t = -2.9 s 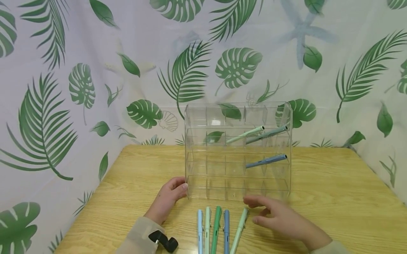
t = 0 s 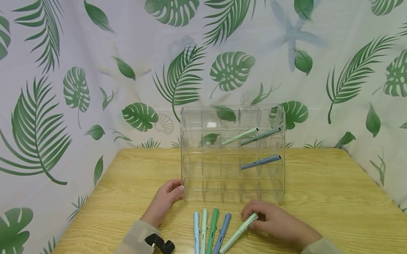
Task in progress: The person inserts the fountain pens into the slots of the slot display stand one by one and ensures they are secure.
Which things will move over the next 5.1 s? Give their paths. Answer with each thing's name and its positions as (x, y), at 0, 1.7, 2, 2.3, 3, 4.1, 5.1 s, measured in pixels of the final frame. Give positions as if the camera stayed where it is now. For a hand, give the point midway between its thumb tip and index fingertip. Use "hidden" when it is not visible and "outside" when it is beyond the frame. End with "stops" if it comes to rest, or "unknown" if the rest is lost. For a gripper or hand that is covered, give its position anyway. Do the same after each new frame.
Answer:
light green fountain pen: (239, 233) (246, 216) (245, 210) (243, 202) (239, 181) (232, 140) (222, 132)
right hand: (248, 213) (250, 197) (249, 191) (250, 186) (247, 169) (242, 132) (231, 125)

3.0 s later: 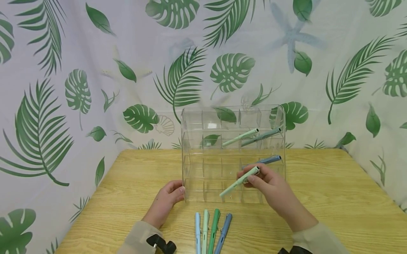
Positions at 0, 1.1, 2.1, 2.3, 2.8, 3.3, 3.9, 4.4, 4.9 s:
light green fountain pen: (240, 181) (232, 141) (223, 133) (220, 134) (216, 135) (217, 135) (220, 137) stops
right hand: (247, 169) (242, 133) (231, 126) (229, 127) (224, 129) (223, 129) (227, 128) (230, 127) (235, 129)

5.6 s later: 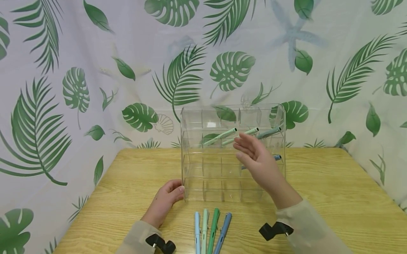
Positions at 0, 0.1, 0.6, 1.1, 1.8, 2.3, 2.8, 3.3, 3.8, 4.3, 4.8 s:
right hand: (241, 141) (241, 144) (242, 163) (239, 180) (229, 204) (228, 210) (228, 213) (229, 216) (229, 218) (231, 220) (233, 217)

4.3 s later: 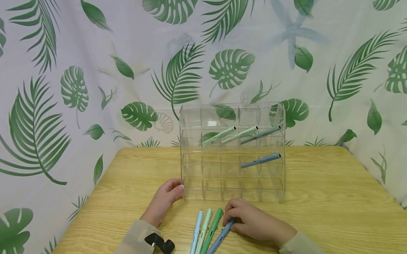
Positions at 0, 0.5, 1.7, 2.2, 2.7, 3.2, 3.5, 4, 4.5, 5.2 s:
dark blue fountain pen: (221, 236) (224, 235) (228, 220) (226, 207) (220, 195) (216, 179) (214, 172) (211, 155) (210, 138) (205, 127)
right hand: (230, 219) (232, 216) (232, 196) (229, 187) (227, 176) (225, 162) (223, 157) (222, 143) (223, 127) (216, 121)

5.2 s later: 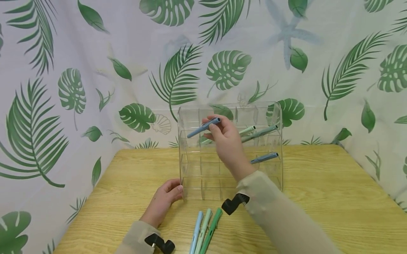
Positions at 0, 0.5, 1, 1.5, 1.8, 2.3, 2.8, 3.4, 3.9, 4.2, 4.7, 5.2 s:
dark blue fountain pen: (203, 128) (201, 133) (196, 134) (194, 135) (196, 135) stops
right hand: (214, 121) (210, 127) (205, 128) (202, 128) (204, 127) (211, 127) (214, 129) (221, 141) (226, 160) (227, 175) (226, 189) (223, 201)

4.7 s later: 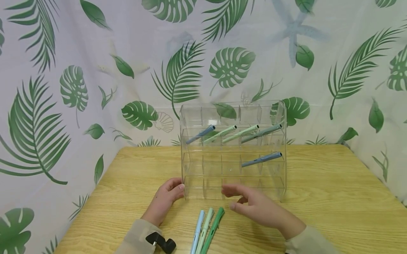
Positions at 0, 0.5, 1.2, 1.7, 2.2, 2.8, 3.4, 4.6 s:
dark green fountain pen: (213, 230) (213, 230) (212, 233) (215, 234) (214, 237) (219, 236) (221, 231) (229, 216)
right hand: (228, 189) (225, 201) (224, 210) (227, 213) (229, 216) (229, 213) (232, 209) (236, 199)

